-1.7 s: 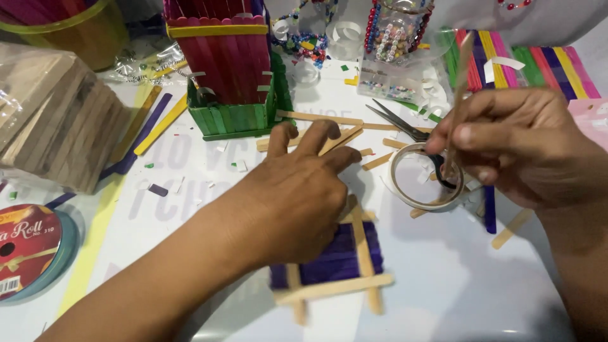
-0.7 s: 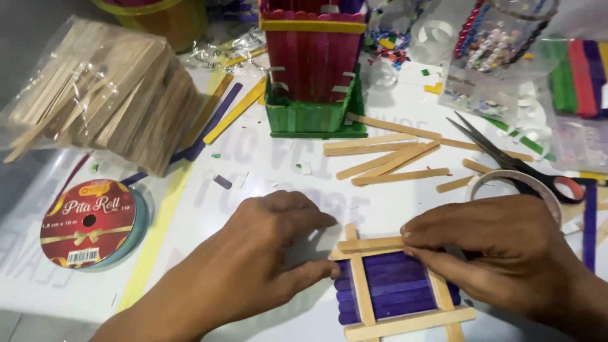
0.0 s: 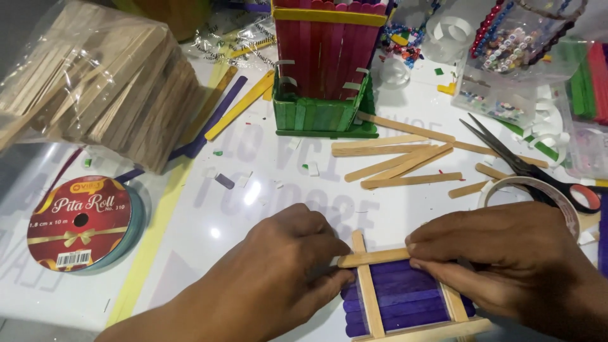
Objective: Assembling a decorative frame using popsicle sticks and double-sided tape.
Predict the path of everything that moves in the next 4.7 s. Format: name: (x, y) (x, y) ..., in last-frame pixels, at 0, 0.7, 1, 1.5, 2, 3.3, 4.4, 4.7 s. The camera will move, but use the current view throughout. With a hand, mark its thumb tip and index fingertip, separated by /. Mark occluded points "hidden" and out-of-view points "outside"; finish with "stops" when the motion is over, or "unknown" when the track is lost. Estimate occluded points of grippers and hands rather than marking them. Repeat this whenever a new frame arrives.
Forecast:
purple and natural popsicle stick frame: (407, 295) (407, 295) (407, 295) (407, 295) (407, 295) (431, 266) (456, 218) (450, 220)
plain wooden popsicle stick: (391, 256) (390, 254) (399, 254) (403, 252) (398, 253) (440, 241) (464, 186) (459, 191)
left hand: (356, 276)/(336, 272) (357, 276)/(338, 272) (358, 269)/(343, 267) (356, 271)/(350, 257) (353, 273)/(349, 257) (379, 246)/(367, 236) (426, 219)/(407, 227) (421, 223)/(420, 202)
right hand: (416, 265)/(418, 256) (416, 267)/(416, 257) (418, 270)/(412, 247) (462, 259)/(446, 230) (451, 249)/(449, 247) (510, 267)/(488, 218) (510, 221)/(486, 179) (500, 227)/(491, 196)

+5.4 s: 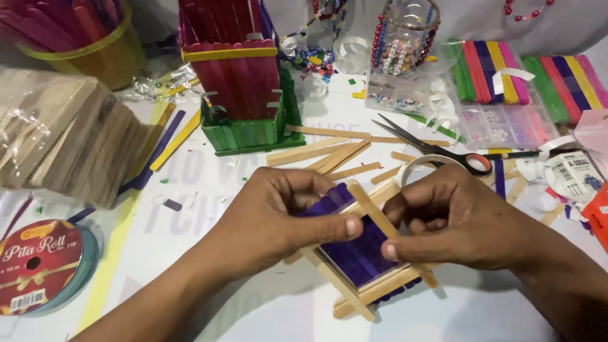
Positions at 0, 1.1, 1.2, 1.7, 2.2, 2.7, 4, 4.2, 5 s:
purple and natural popsicle stick frame: (359, 249) (351, 197) (351, 195) (357, 199) (367, 224) (375, 267) (342, 244) (348, 253) (348, 253)
plain wooden popsicle stick: (392, 235) (388, 200) (389, 199) (394, 201) (410, 231) (420, 279) (374, 244) (379, 250) (379, 250)
left hand: (360, 222)/(347, 216) (328, 194)/(336, 179) (328, 194)/(337, 180) (328, 205)/(341, 184) (332, 233)/(346, 201) (332, 284)/(334, 260) (288, 208)/(306, 164) (298, 223)/(307, 182) (306, 213)/(288, 225)
right hand: (382, 253)/(386, 250) (383, 202)/(373, 180) (385, 202)/(380, 191) (394, 203)/(427, 212) (416, 230)/(410, 217) (428, 254)/(421, 267) (387, 219)/(387, 220) (387, 224)/(376, 191) (382, 218)/(389, 221)

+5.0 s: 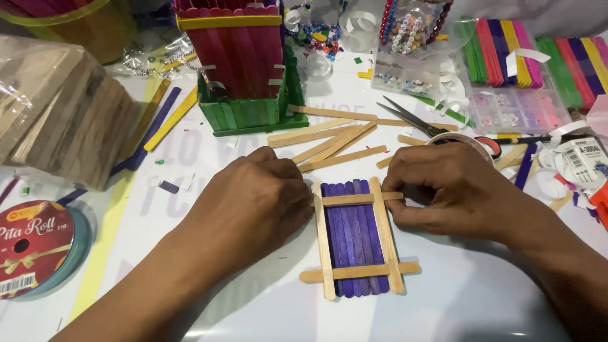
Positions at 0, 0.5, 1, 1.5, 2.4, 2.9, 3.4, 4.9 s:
plain wooden popsicle stick: (343, 159) (343, 159) (350, 157) (388, 155) (335, 226) (339, 221) (367, 171) (350, 195)
left hand: (311, 198)/(292, 210) (305, 214)/(307, 199) (304, 169)/(309, 170) (334, 207)/(341, 176) (295, 228)/(297, 187) (295, 213)/(287, 201) (297, 214)/(301, 177) (310, 198)/(275, 215)
right hand: (391, 204)/(398, 208) (431, 144)/(423, 138) (380, 147)/(377, 148) (427, 111)/(425, 94) (337, 171)/(332, 161) (353, 161)/(350, 160) (404, 134)/(408, 116) (393, 193)/(395, 191)

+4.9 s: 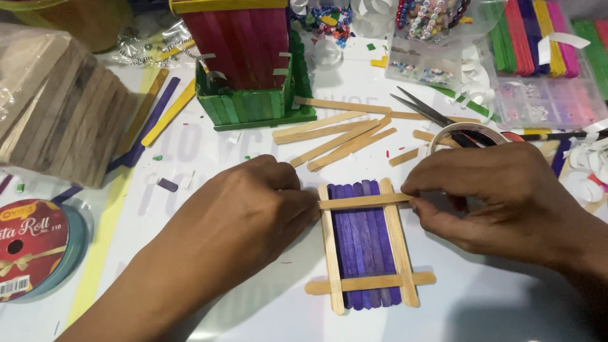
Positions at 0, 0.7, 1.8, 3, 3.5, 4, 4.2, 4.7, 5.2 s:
left hand: (317, 203)/(278, 222) (306, 207)/(275, 226) (310, 206)/(278, 223) (312, 205)/(279, 224) (323, 205)/(293, 218) (315, 208)/(297, 222) (317, 209)/(295, 222) (314, 209)/(331, 195) (307, 206)/(340, 190)
right hand: (409, 200)/(412, 197) (406, 204)/(404, 202) (405, 205)/(408, 204) (406, 204)/(413, 209) (408, 204)/(407, 206) (403, 208)/(398, 199) (403, 209)/(399, 202) (410, 200)/(400, 195) (406, 209)/(389, 200)

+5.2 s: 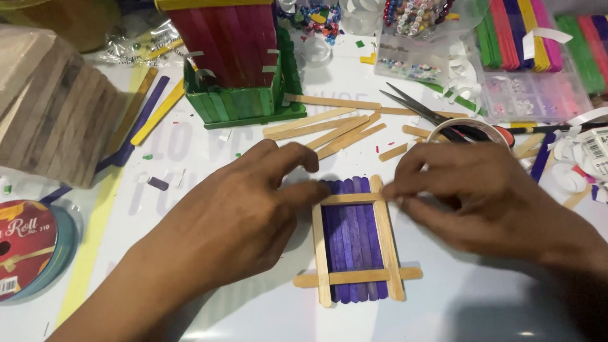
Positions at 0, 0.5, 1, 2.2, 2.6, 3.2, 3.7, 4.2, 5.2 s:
left hand: (296, 201)/(329, 184) (304, 202)/(283, 206) (310, 204)/(284, 214) (303, 196)/(304, 198) (305, 201)/(305, 204) (309, 208)/(296, 205) (282, 196)/(301, 197) (288, 191)/(303, 198) (321, 223)/(322, 208)
right hand: (394, 203)/(377, 194) (395, 204)/(393, 198) (391, 201)/(390, 193) (399, 192)/(393, 193) (391, 201)/(387, 196) (396, 203)/(394, 195) (413, 196)/(395, 192) (406, 192)/(388, 191) (392, 206)/(375, 197)

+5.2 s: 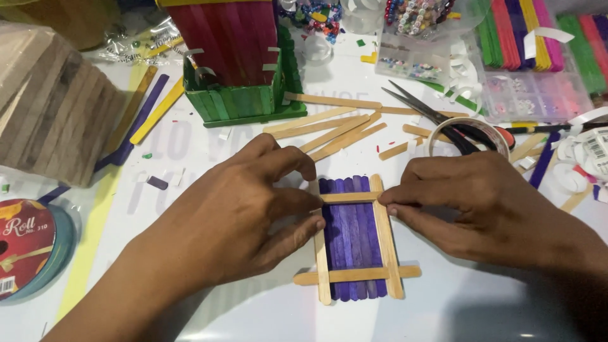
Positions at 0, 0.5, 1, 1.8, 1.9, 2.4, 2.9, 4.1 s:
plain wooden popsicle stick: (346, 137) (340, 140) (340, 149) (377, 223) (376, 223) (358, 255) (364, 277) (364, 276)
left hand: (322, 223)/(322, 208) (278, 153)/(279, 149) (279, 162)/(284, 155) (326, 252)/(350, 197) (333, 270)/(338, 191) (318, 269)/(324, 262) (313, 282)/(315, 281) (311, 294)/(275, 293)
right hand: (393, 206)/(376, 197) (378, 136)/(366, 125) (388, 142)/(372, 130) (435, 227)/(420, 219) (433, 232)/(417, 224) (420, 254)/(416, 252) (413, 278)/(415, 275) (412, 272)/(402, 273)

